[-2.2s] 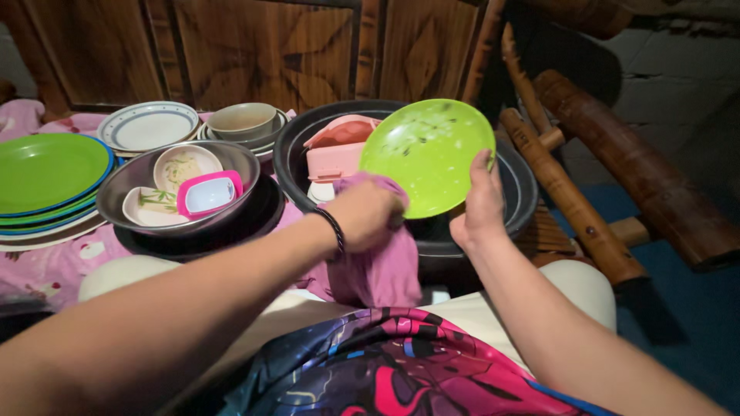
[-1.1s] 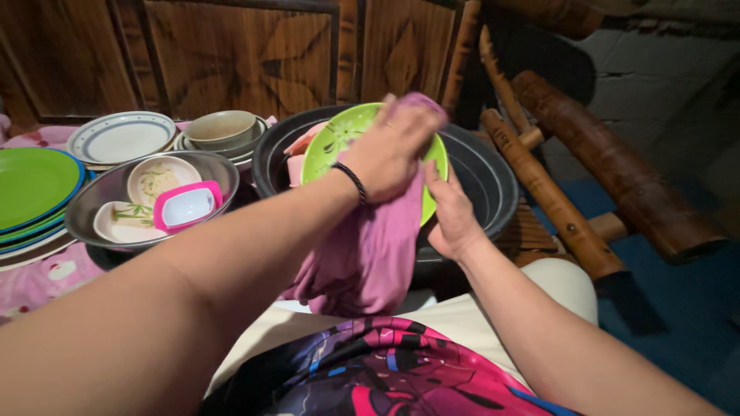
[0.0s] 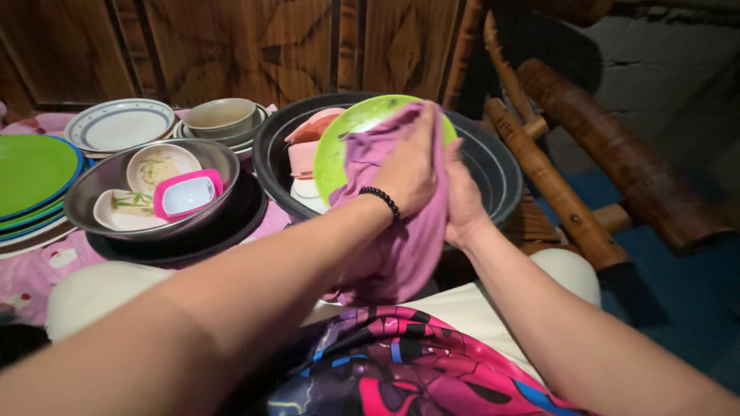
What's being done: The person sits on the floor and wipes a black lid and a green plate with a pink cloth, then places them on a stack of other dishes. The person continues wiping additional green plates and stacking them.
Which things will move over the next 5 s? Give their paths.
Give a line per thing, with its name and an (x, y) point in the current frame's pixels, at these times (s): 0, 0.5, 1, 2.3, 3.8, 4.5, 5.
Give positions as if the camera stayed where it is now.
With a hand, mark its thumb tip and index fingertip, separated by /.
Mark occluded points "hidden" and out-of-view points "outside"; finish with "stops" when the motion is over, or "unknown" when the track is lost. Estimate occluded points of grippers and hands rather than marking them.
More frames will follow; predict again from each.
lime green plate with flower print: (384, 155) (404, 151) (395, 147) (404, 159) (399, 170) (392, 164) (422, 135)
pink cloth: (393, 222) (353, 212) (366, 223) (353, 222) (348, 220) (353, 219) (399, 241)
left hand: (433, 153)/(427, 99) (374, 138)/(381, 102) (396, 234)/(445, 195) (394, 140)/(398, 115) (407, 153)/(421, 114) (357, 92)/(358, 103) (379, 152)/(358, 170)
right hand: (461, 139)/(418, 134) (469, 137)/(427, 132) (492, 140)/(442, 126) (438, 166)/(422, 144) (411, 185)/(399, 158) (414, 186)/(399, 154) (455, 152)/(447, 131)

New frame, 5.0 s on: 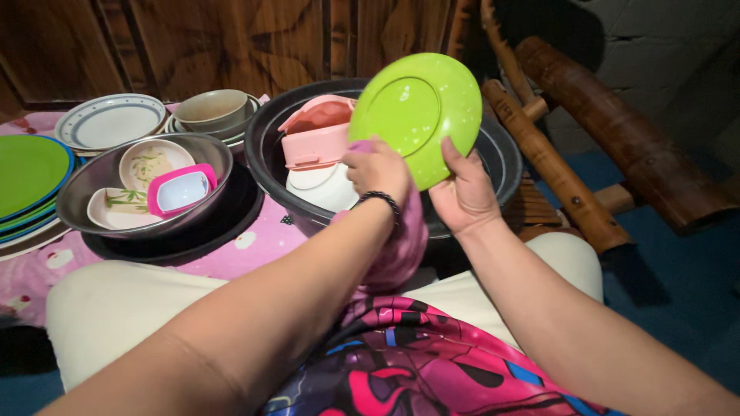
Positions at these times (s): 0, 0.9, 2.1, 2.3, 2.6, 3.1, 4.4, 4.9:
lime green plate with flower print: (414, 121) (416, 132) (404, 143) (410, 135) (415, 138) (381, 138) (412, 141) (393, 120)
pink cloth: (395, 231) (388, 223) (371, 216) (371, 228) (392, 235) (382, 224) (390, 235) (344, 211)
left hand: (372, 140)/(352, 160) (392, 164)/(379, 144) (389, 106)/(382, 113) (361, 140)/(353, 158) (422, 198)/(429, 174) (430, 132)/(439, 92) (410, 174)/(419, 129) (330, 109)/(325, 102)
right hand: (448, 139)/(439, 116) (470, 135)/(449, 117) (446, 140)/(422, 125) (464, 134)/(443, 115) (470, 127)/(440, 113) (441, 136)/(412, 124) (472, 132)/(455, 120) (446, 131)/(446, 119)

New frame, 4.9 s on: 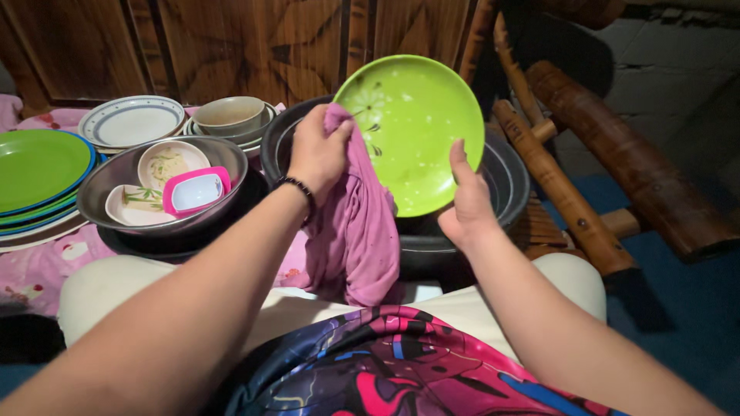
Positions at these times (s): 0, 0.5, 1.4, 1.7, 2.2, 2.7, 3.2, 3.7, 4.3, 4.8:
lime green plate with flower print: (408, 135) (406, 155) (391, 148) (392, 149) (405, 155) (405, 149) (410, 149) (397, 152) (394, 151) (392, 158)
pink cloth: (355, 220) (376, 246) (380, 236) (380, 235) (362, 231) (389, 246) (384, 258) (397, 238) (393, 227) (391, 226)
left hand: (348, 122)/(344, 115) (416, 174)/(408, 146) (429, 156)/(442, 115) (433, 160)/(444, 111) (377, 157)/(360, 128) (439, 197)/(419, 155) (430, 185)/(429, 202) (449, 169)/(459, 139) (425, 154)/(428, 97) (394, 149)/(365, 114)
right hand: (459, 148)/(459, 137) (480, 138)/(427, 131) (451, 144)/(412, 143) (451, 142)/(408, 140) (450, 149)/(421, 145) (464, 140)/(422, 137) (469, 141)/(425, 137) (475, 140)/(416, 143) (444, 148)/(409, 145) (446, 143)/(406, 142)

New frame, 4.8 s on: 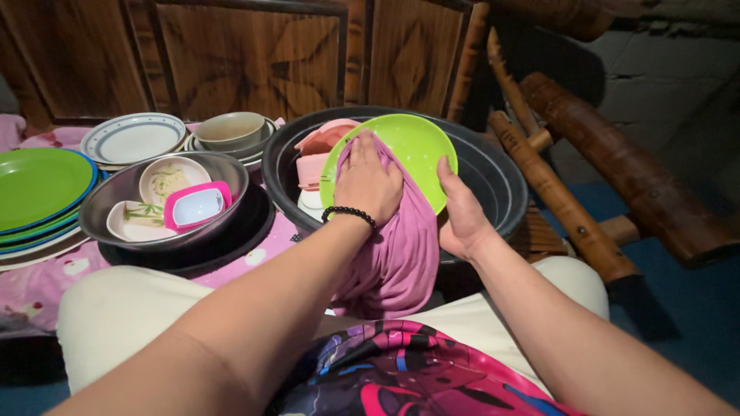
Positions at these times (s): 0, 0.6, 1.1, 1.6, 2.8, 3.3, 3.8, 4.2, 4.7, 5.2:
pink cloth: (391, 237) (387, 246) (391, 243) (386, 235) (364, 242) (390, 257) (393, 232) (389, 236) (387, 240) (381, 234)
left hand: (391, 161)/(362, 127) (417, 168)/(427, 127) (423, 157)/(417, 104) (413, 159)/(419, 104) (365, 171)/(355, 146) (421, 202)/(432, 175) (410, 144)/(410, 124) (405, 148)/(414, 119) (406, 173)/(436, 139) (398, 168)/(419, 129)
right hand: (443, 154)/(404, 154) (438, 156)/(402, 158) (442, 156)/(406, 155) (439, 157)/(407, 156) (443, 159)/(415, 152) (461, 151)/(408, 151) (446, 155)/(413, 149) stops

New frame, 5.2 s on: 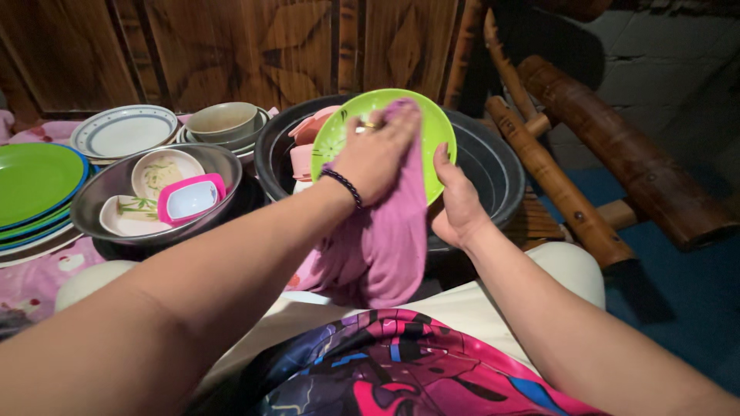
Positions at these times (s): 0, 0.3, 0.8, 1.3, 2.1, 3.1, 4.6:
lime green plate with flower print: (384, 151) (399, 147) (396, 138) (376, 146) (374, 147) (400, 148) (388, 165)
pink cloth: (376, 225) (362, 234) (389, 242) (379, 227) (377, 223) (381, 239) (327, 229)
left hand: (392, 159)/(413, 118) (348, 175)/(354, 152) (403, 190)/(426, 154) (406, 162)/(428, 121) (410, 153)/(438, 111) (374, 199)/(375, 192) (335, 163)/(354, 146)
right hand: (445, 143)/(407, 140) (450, 142)/(422, 136) (454, 139)/(412, 136) (441, 140)/(395, 141) (436, 144)/(399, 141) (465, 139)/(425, 136) (448, 141)/(410, 147)

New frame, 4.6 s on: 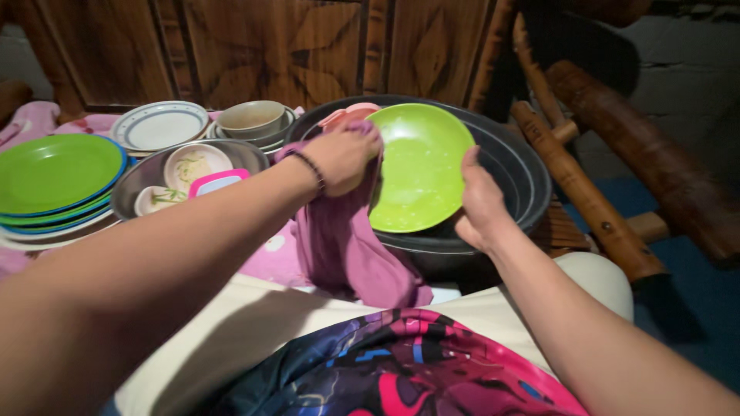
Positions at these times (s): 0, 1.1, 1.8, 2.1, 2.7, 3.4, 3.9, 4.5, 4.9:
lime green plate with flower print: (413, 168) (407, 163) (414, 153) (405, 153) (402, 150) (413, 150) (418, 155) (418, 159) (425, 153)
pink cloth: (349, 229) (362, 204) (366, 229) (388, 219) (387, 226) (392, 244) (386, 253) (381, 231) (396, 251)
left hand: (360, 164)/(379, 148) (454, 193)/(468, 166) (432, 223)/(441, 212) (427, 162)/(447, 106) (436, 167)/(462, 137) (437, 210)/(444, 178) (401, 218)/(403, 206) (397, 191)/(385, 151) (415, 204)/(438, 180)
right hand: (474, 146)/(434, 151) (477, 147)/(435, 149) (478, 147)/(446, 139) (476, 147)/(436, 143) (472, 146)/(435, 138) (480, 144)/(439, 143) (482, 145)/(449, 136) (472, 145)/(446, 135) (506, 139)/(464, 127)

